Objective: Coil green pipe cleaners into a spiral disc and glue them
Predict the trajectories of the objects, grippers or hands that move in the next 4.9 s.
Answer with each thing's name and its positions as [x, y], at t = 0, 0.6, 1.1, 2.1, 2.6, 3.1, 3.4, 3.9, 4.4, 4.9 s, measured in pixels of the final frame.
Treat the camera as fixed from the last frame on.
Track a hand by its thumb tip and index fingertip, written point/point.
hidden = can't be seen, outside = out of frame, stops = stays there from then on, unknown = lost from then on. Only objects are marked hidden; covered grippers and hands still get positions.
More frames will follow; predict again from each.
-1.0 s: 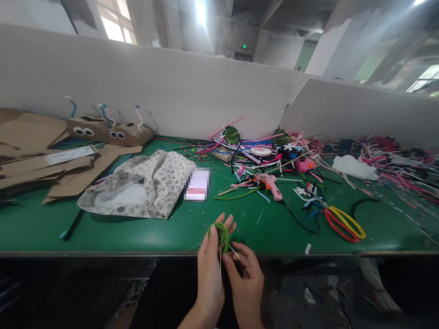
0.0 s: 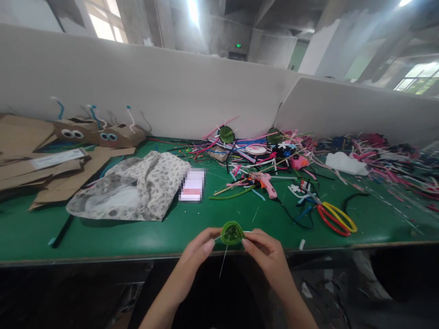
green pipe cleaner spiral disc: [232, 234] [228, 269] [226, 252] [225, 237] [225, 237] [225, 236] [227, 235] [247, 235] [234, 244] [235, 241]
left hand: [214, 239]/[227, 232] [227, 265]/[227, 274] [227, 244]/[232, 262] [225, 238]/[231, 240] [225, 236]/[227, 249] [225, 236]/[229, 244] [230, 238]/[234, 243] [239, 280]/[232, 231] [221, 251]/[231, 242] [219, 253]/[233, 244]
right hand: [243, 241]/[238, 237] [240, 263]/[231, 262] [241, 249]/[239, 254] [236, 255]/[230, 242] [234, 254]/[230, 245] [237, 250]/[232, 244] [237, 247]/[238, 244] [263, 243]/[259, 243] [259, 274]/[241, 257] [249, 256]/[242, 251]

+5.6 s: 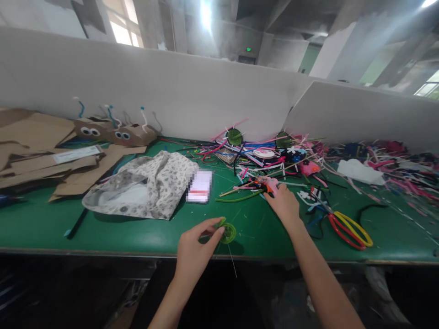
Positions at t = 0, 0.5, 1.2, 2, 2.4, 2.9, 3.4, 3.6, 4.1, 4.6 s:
green pipe cleaner spiral disc: [228, 232] [232, 232] [240, 211] [240, 212] [240, 213] [240, 212] [240, 212] [240, 214] [240, 216] [238, 219]
pink hot glue gun: [271, 185] [269, 185] [261, 184] [261, 186] [259, 186] [259, 186] [258, 186] [257, 186] [256, 188] [261, 186]
left hand: [223, 228]/[222, 221] [226, 227]/[225, 219] [233, 208]/[232, 205] [234, 209]/[234, 206] [233, 209]/[234, 206] [233, 208]/[235, 206] [234, 209]/[235, 207] [234, 210]/[235, 208] [234, 212]/[235, 211] [234, 215]/[233, 214]
right hand: [269, 193]/[279, 190] [267, 187]/[275, 180] [261, 191]/[263, 175] [263, 193]/[260, 178] [265, 193]/[260, 179] [264, 193]/[260, 179] [262, 193]/[260, 178] [261, 194]/[259, 178] stops

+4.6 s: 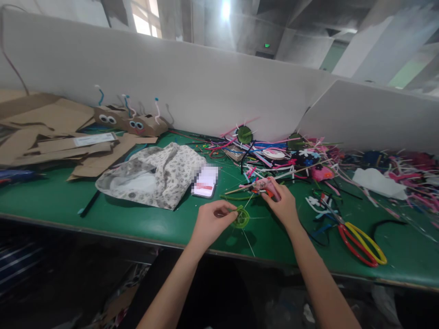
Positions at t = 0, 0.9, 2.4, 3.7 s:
green pipe cleaner spiral disc: [241, 218] [245, 222] [251, 255] [232, 244]
left hand: [237, 213]/[236, 212] [240, 216]/[240, 217] [238, 258]/[244, 259] [232, 275]/[235, 262]
right hand: [264, 193]/[269, 178] [251, 225]/[251, 225] [254, 263]/[254, 258] [237, 230]/[242, 236]

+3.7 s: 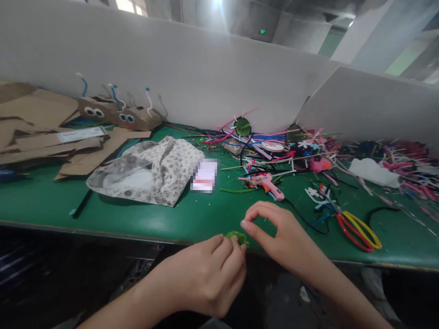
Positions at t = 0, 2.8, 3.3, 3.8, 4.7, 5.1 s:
green pipe cleaner spiral disc: [237, 239] [213, 186] [216, 186] [220, 185] stops
left hand: [240, 270]/[241, 257] [205, 195]/[212, 192] unknown
right hand: [243, 225]/[248, 230] [246, 165]/[249, 167] [235, 171]/[234, 172] [231, 184]/[229, 186] [236, 187]/[229, 181] [240, 190]/[234, 183]

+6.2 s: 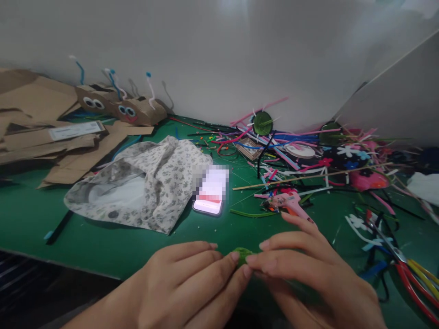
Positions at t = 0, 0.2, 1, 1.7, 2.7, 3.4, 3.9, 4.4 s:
green pipe cleaner spiral disc: [242, 256] [243, 255] [233, 248] [231, 244] [235, 271] [237, 275] [230, 266] [223, 257]
pink hot glue gun: [290, 203] [290, 203] [290, 203] [290, 203] [290, 203] [290, 203] [285, 200] [318, 195]
green pipe cleaner: [254, 215] [254, 215] [254, 215] [254, 215] [254, 215] [254, 215] [254, 215] [267, 208]
left hand: [232, 287]/[253, 277] [232, 277]/[248, 267] [227, 254]/[234, 256] [218, 245]/[228, 245] [226, 262]/[229, 258] [229, 268]/[231, 267] unknown
right hand: [275, 262]/[263, 270] [268, 259]/[260, 261] [239, 251]/[248, 247] [238, 247]/[245, 237] [246, 260]/[256, 247] [292, 240]/[297, 228] [300, 214]/[298, 211] [253, 207]/[253, 208]

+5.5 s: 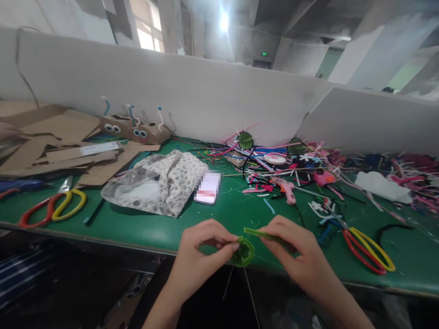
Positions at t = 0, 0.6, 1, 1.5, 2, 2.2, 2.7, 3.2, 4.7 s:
green pipe cleaner: [273, 238] [267, 240] [275, 237] [276, 246] [275, 245] [273, 245] [274, 241] [269, 241] [266, 238]
right hand: [264, 239]/[253, 234] [258, 238]/[250, 238] [256, 230]/[249, 240] [258, 241]/[246, 247] [255, 241]/[244, 242] [255, 243]/[243, 245] [255, 237]/[247, 240] [257, 237]/[252, 242] [255, 236]/[251, 242]

